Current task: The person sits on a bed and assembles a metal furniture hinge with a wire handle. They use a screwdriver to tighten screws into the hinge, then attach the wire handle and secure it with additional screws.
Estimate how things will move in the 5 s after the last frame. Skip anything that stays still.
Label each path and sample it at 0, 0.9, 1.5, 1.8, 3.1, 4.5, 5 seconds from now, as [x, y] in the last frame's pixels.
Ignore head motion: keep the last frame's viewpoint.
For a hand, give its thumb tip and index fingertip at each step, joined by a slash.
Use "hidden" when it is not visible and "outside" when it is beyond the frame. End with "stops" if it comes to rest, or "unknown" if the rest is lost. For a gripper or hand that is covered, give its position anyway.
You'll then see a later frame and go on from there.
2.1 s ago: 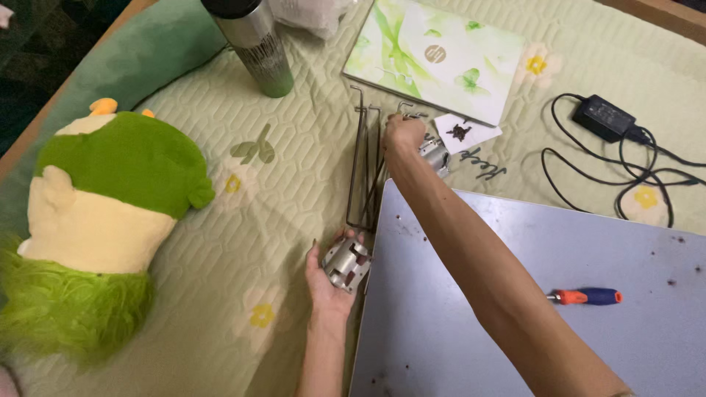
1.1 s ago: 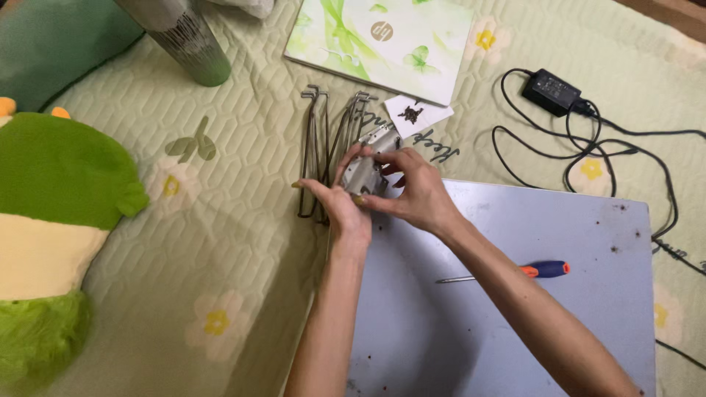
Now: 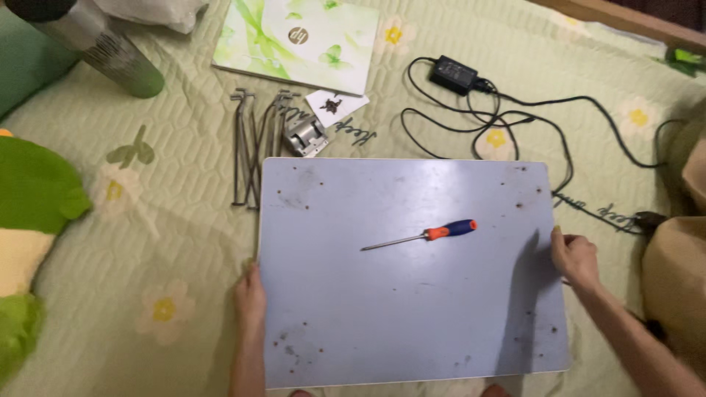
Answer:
lavender tabletop board: [410, 268] [419, 273] [323, 324] [338, 320] [337, 301] [315, 292] [315, 292]
orange and blue screwdriver: [430, 235] [430, 235] [430, 235] [430, 235] [430, 235] [430, 235] [321, 247]
black power adapter with cable: [453, 75] [453, 75] [453, 75] [453, 75] [453, 75] [504, 137] [504, 139]
left hand: [253, 262]/[261, 268] [229, 273]/[238, 287] [103, 345]/[122, 353] [137, 377]/[139, 377] [163, 346]/[171, 362] [211, 308]/[205, 313] [115, 359]/[105, 372]
right hand: [557, 225]/[562, 239] [555, 221]/[554, 249] [475, 232]/[472, 242] [468, 224]/[473, 235] [450, 201]/[464, 217] [546, 202]/[548, 189] [342, 252]/[338, 231]

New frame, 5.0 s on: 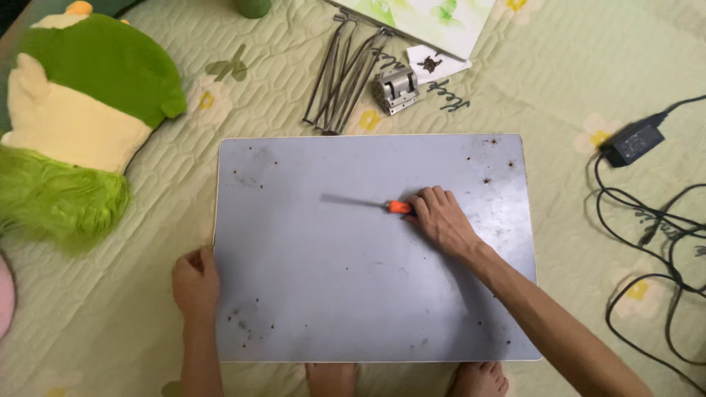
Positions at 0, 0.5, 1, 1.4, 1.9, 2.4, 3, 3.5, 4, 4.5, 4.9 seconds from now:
lavender tabletop board: [375, 245] [378, 251] [438, 283] [486, 277] [513, 289] [500, 290] stops
orange and blue screwdriver: [394, 206] [523, 240] [609, 317] [670, 355] hidden hidden [474, 235] [473, 231] [492, 226] stops
U-shaped metal wire leg: [329, 71] [329, 71] [329, 71] [329, 71] [329, 71] [329, 71] [329, 71] [329, 71] [329, 71] [355, 68] [422, 166]
left hand: [205, 247]/[196, 255] [207, 247]/[230, 253] [273, 221]/[276, 230] [336, 192]/[340, 206] [372, 186]/[373, 194] [373, 188]/[355, 194] [394, 180]/[382, 177] [399, 150]/[393, 148] [367, 64]/[343, 30] [367, 73]/[350, 47] [418, 174]/[418, 142]
right hand: [410, 218]/[413, 196] [527, 248]/[532, 251] [605, 325]/[594, 329] [665, 359]/[652, 365] [601, 384]/[596, 395] unknown

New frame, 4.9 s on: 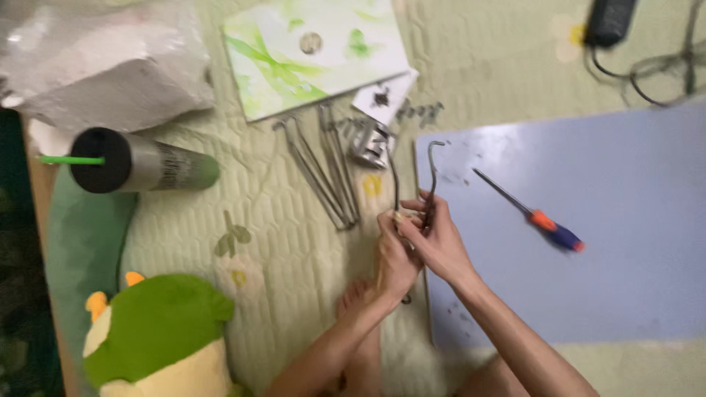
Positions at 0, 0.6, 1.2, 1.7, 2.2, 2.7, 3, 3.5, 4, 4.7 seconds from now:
silver metal hinge bracket: [373, 144] [373, 144] [371, 142] [376, 133] [460, 161] [476, 169] [482, 168] [493, 170] [488, 181] [483, 215]
U-shaped metal wire leg: [414, 215] [468, 239] [480, 253] [493, 245] [525, 234] [527, 249] [531, 253] [528, 251] [536, 250] [514, 238]
left hand: [421, 239]/[396, 215] [433, 253]/[441, 244] [350, 180]/[363, 133] [357, 168]/[361, 123] [445, 216]/[425, 156] [463, 185]/[452, 181] [462, 183]/[469, 174] [444, 182]/[475, 177] [424, 174]/[476, 177] [447, 163]/[465, 215]
right hand: [405, 229]/[421, 203] [449, 230]/[464, 199] [467, 253]/[480, 219] [485, 258]/[486, 222] [508, 236]/[513, 212] [515, 227]/[513, 233] [509, 226]/[520, 234] [502, 226]/[510, 230] [495, 228]/[516, 239] [487, 222]/[495, 219]

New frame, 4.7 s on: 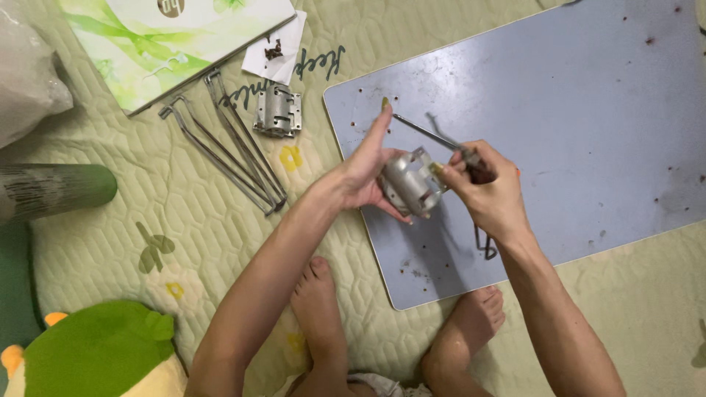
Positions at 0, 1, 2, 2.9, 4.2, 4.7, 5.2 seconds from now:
silver metal hinge bracket: [414, 182] [381, 144] [391, 154] [383, 154] [378, 156] [392, 154] [402, 153]
U-shaped metal wire leg: [474, 182] [466, 200] [469, 197] [485, 198] [488, 214] [484, 212] [476, 212]
left hand: [379, 107]/[420, 160] [339, 109]/[384, 105] [353, 113]/[399, 114] [345, 114]/[393, 117] [337, 118]/[385, 116] [357, 119]/[396, 116] [364, 119]/[403, 111]
right hand: [441, 169]/[450, 163] [438, 184]/[444, 165] [410, 214]/[433, 149] [417, 186]/[443, 161] [403, 185]/[433, 167] [414, 178]/[444, 162] [425, 171]/[447, 167]

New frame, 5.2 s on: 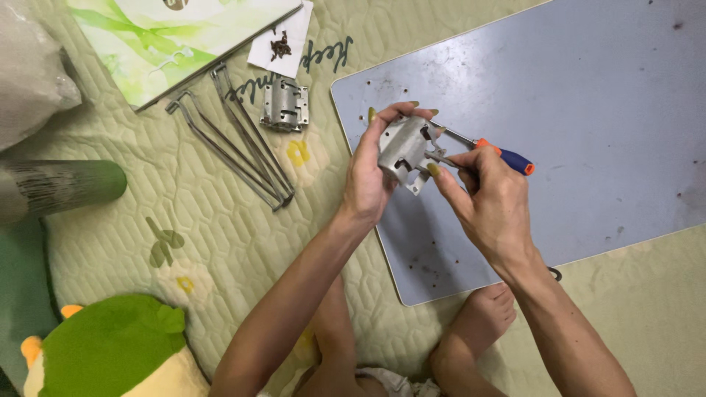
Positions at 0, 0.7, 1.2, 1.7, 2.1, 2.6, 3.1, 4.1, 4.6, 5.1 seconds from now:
silver metal hinge bracket: [410, 151] [442, 135] [434, 164] [426, 174] [425, 182] [422, 182] [421, 183] [424, 181] [419, 169] [411, 174]
U-shaped metal wire leg: [488, 212] [478, 236] [459, 265] [458, 273] [457, 276] [458, 280] [456, 278] [459, 268] [461, 212] [458, 220]
left hand: [371, 115]/[412, 108] [394, 117]/[420, 115] [396, 121]/[454, 128] [361, 106]/[464, 134] [363, 109]/[463, 141] [360, 113]/[461, 147] [357, 113]/[456, 147] [377, 117]/[457, 146] [391, 142]/[423, 135] [385, 134]/[425, 135]
right hand: [434, 170]/[457, 165] [470, 148]/[454, 176] [456, 173]/[430, 196] [456, 190]/[425, 219] [451, 192]/[421, 220] [444, 194]/[421, 229] [447, 189]/[418, 226] [463, 174]/[432, 219] [442, 192]/[452, 183] [414, 208]/[454, 184]

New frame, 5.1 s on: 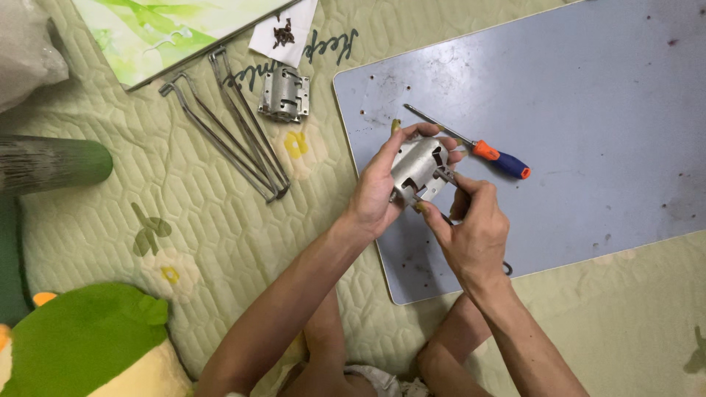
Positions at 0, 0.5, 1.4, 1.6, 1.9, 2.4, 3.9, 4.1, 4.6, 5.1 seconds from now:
silver metal hinge bracket: [419, 171] [416, 170] [451, 163] [445, 170] [442, 177] [438, 174] [435, 175] [433, 173] [429, 163] [423, 159]
U-shaped metal wire leg: [463, 219] [477, 225] [466, 264] [463, 271] [463, 274] [457, 280] [462, 273] [467, 271] [469, 268] [473, 265]
left hand: [395, 129]/[436, 132] [398, 128]/[437, 132] [395, 110]/[442, 135] [397, 99]/[439, 146] [399, 97]/[486, 134] [382, 94]/[473, 136] [384, 96]/[476, 135] [400, 98]/[472, 129] [434, 190]/[423, 112] [427, 195]/[412, 111]
right hand: [420, 205]/[462, 183] [423, 201]/[463, 183] [484, 169]/[438, 212] [476, 175]/[433, 217] [472, 183]/[431, 227] [455, 192]/[426, 231] [463, 186]/[420, 230] [464, 178]/[416, 225] [462, 180]/[426, 203] [466, 169]/[424, 195]

